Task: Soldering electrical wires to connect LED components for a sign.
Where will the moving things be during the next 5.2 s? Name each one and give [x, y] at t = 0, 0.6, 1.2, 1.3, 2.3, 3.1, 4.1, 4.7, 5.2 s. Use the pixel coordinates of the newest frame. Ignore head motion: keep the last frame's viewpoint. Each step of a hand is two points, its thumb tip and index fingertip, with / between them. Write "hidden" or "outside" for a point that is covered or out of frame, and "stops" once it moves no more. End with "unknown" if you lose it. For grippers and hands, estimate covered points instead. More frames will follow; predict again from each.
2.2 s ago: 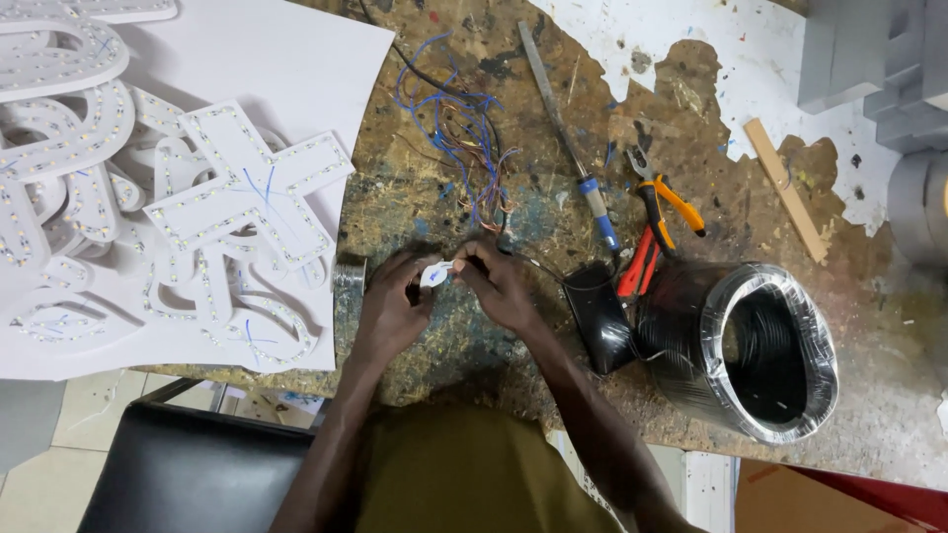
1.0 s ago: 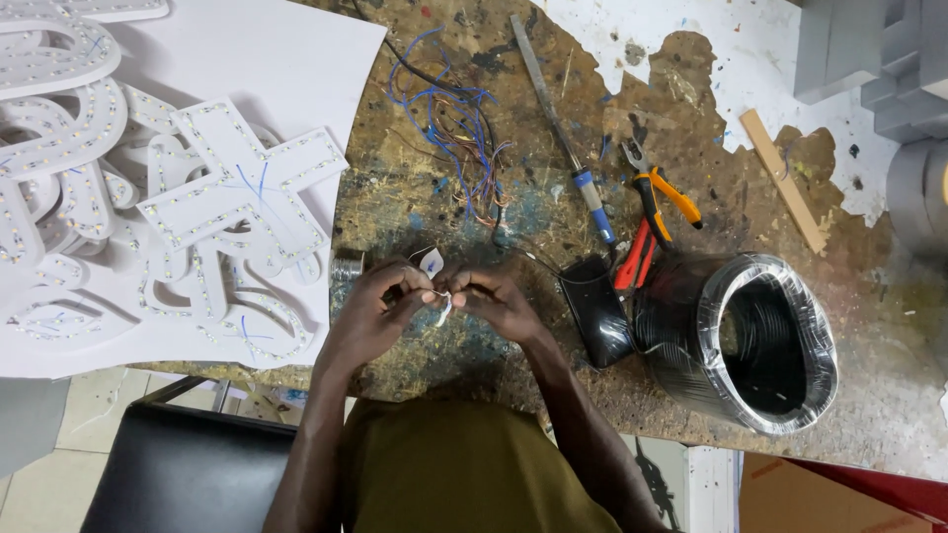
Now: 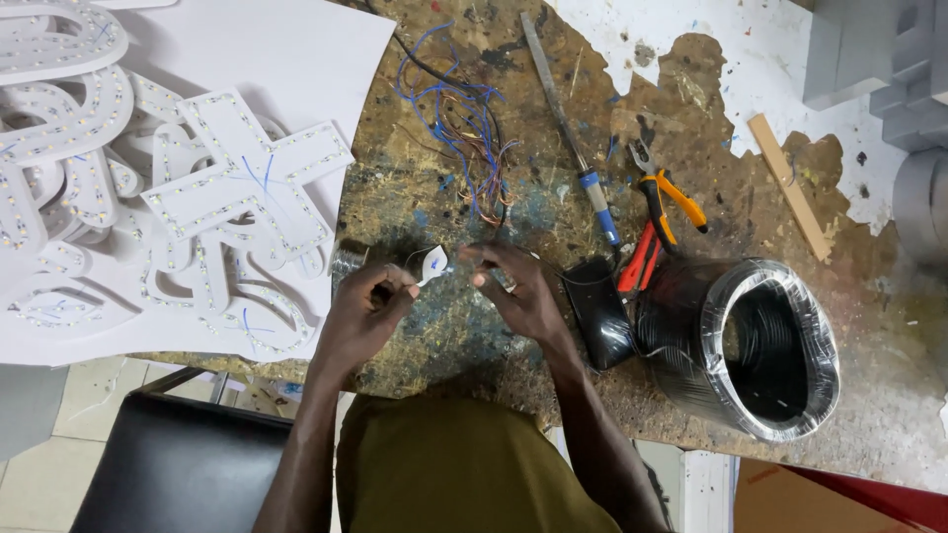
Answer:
blue-handled soldering iron: [592, 188] [592, 188] [592, 188] [592, 188] [592, 188] [592, 188] [592, 188] [591, 187] [615, 187]
left hand: [410, 283]/[413, 278] [425, 273]/[427, 258] [420, 259]/[425, 251] [418, 259]/[427, 253] [415, 260]/[429, 257] [425, 259]/[432, 249] [408, 259]/[419, 246] [414, 239]/[415, 243] [408, 241]/[406, 244]
right hand: [473, 266]/[458, 245] [465, 262]/[456, 258] [445, 258]/[436, 253] [448, 256]/[441, 250] [438, 246]/[438, 238] [444, 247]/[440, 232] [490, 264]/[483, 245] [587, 205]/[596, 191] [619, 206]/[615, 195]

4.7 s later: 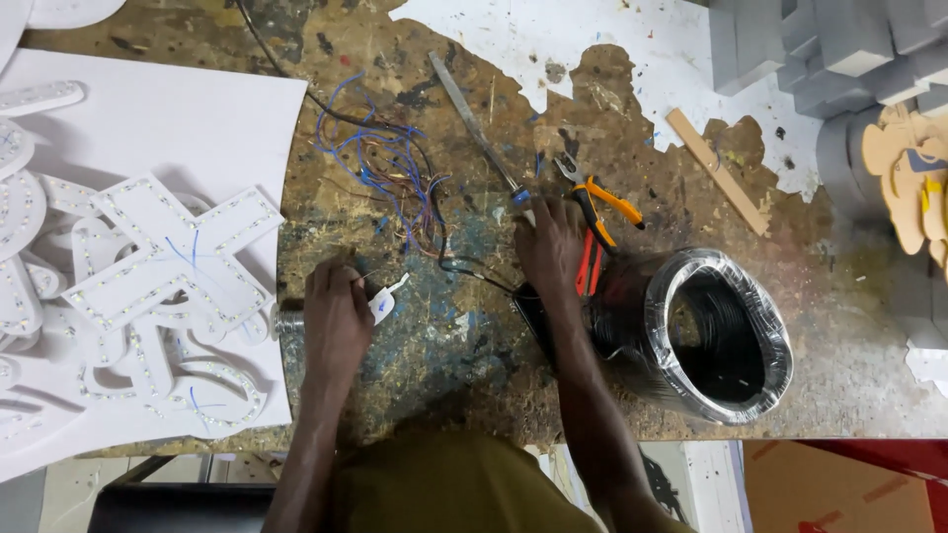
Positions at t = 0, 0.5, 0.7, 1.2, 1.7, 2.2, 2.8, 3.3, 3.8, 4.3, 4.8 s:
blue-handled soldering iron: [523, 203] [542, 200] [539, 218] [590, 211] [490, 270] [473, 268] stops
left hand: [356, 283]/[358, 286] [345, 287]/[345, 290] [343, 291]/[343, 297] [355, 303]/[351, 307] [368, 303]/[361, 309] [369, 303]/[366, 307] stops
right hand: [521, 220]/[527, 206] [547, 218]/[541, 208] [553, 248]/[537, 225] [623, 177]/[582, 198] [509, 244]/[489, 257] [494, 244]/[476, 257] stops

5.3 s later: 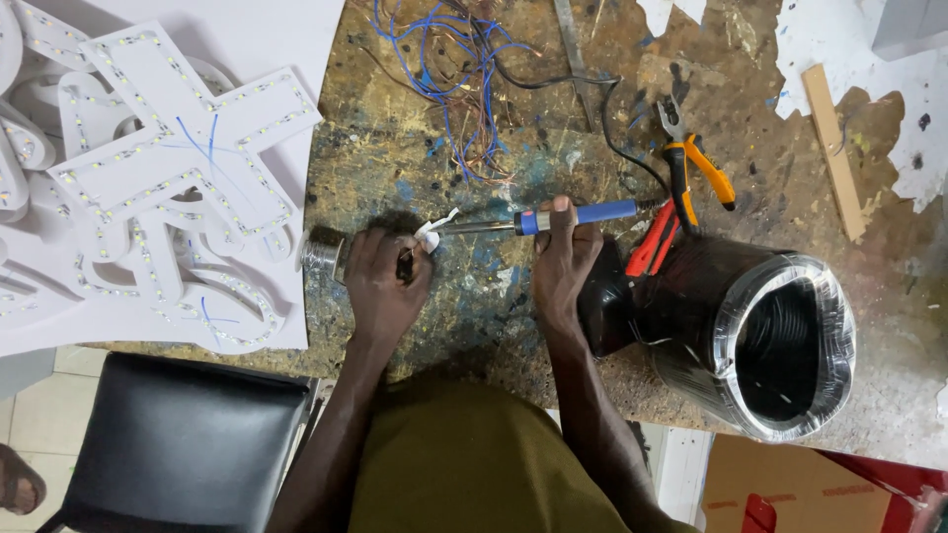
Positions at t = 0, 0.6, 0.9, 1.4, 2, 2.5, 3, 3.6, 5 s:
blue-handled soldering iron: [533, 221] [531, 219] [528, 219] [526, 220] [529, 220] [529, 219] [530, 218] [530, 218] [588, 214]
left hand: [418, 240]/[414, 245] [415, 235]/[412, 241] [412, 237]/[410, 241] [415, 238]/[412, 244] [416, 238]/[411, 244] [416, 236]/[413, 243] [412, 236]/[411, 247] [416, 235]/[410, 250] [404, 181]/[402, 165]
right hand: [567, 202]/[539, 210] [565, 200]/[550, 204] [562, 200]/[544, 201] [558, 203]/[547, 199] [562, 197]/[537, 207] [562, 202]/[548, 202] [564, 199]/[542, 203] [565, 197]/[540, 207] [623, 198]/[592, 223]

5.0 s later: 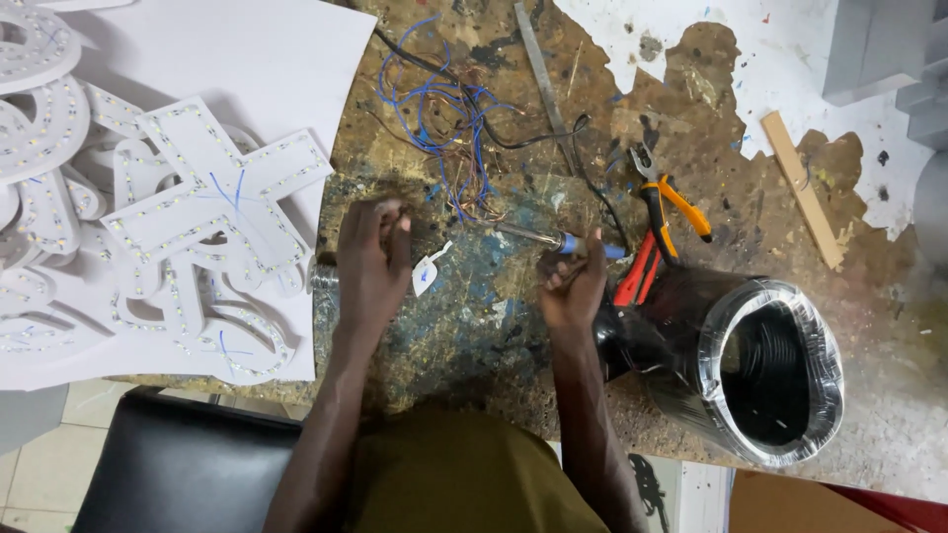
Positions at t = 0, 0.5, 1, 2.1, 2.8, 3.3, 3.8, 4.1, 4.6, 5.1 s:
blue-handled soldering iron: [570, 244] [572, 244] [589, 239] [602, 230] [590, 234] [536, 279] [532, 290] [527, 292] stops
short blue wire: hidden hidden hidden [501, 72] [274, 103] [405, 244] stops
left hand: [402, 218]/[400, 204] [391, 133]/[378, 133] [423, 149]/[426, 147] [489, 15]/[493, 10] [401, 147]/[420, 138] [403, 292]/[408, 295] [409, 273]/[408, 279] stops
right hand: [602, 229]/[574, 252] [603, 229]/[576, 254] [622, 230]/[590, 247] [628, 241]/[614, 225] [617, 236]/[599, 222] [568, 271]/[550, 269] [561, 288]/[557, 283] [555, 290]/[547, 287] stops

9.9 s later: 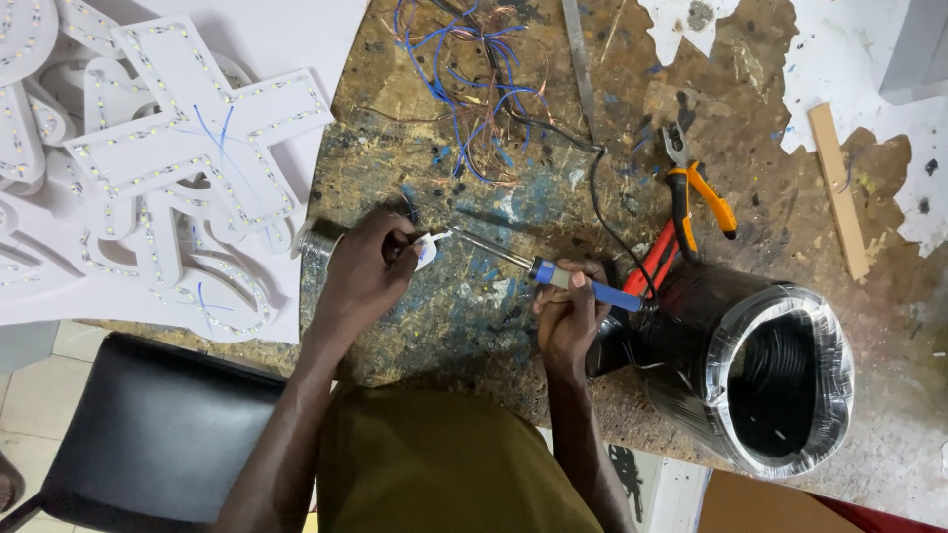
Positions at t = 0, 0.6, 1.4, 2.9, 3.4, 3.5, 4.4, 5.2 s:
blue-handled soldering iron: [548, 272] [557, 269] [560, 271] [529, 278] stops
short blue wire: [410, 204] [407, 218] [411, 238] [388, 208] stops
left hand: [412, 241]/[410, 227] [435, 281]/[427, 272] [398, 248]/[404, 242] [416, 251]/[422, 250] stops
right hand: [578, 278]/[570, 271] [592, 273]/[579, 265] [595, 275]/[581, 267] [559, 279]/[549, 274] stops

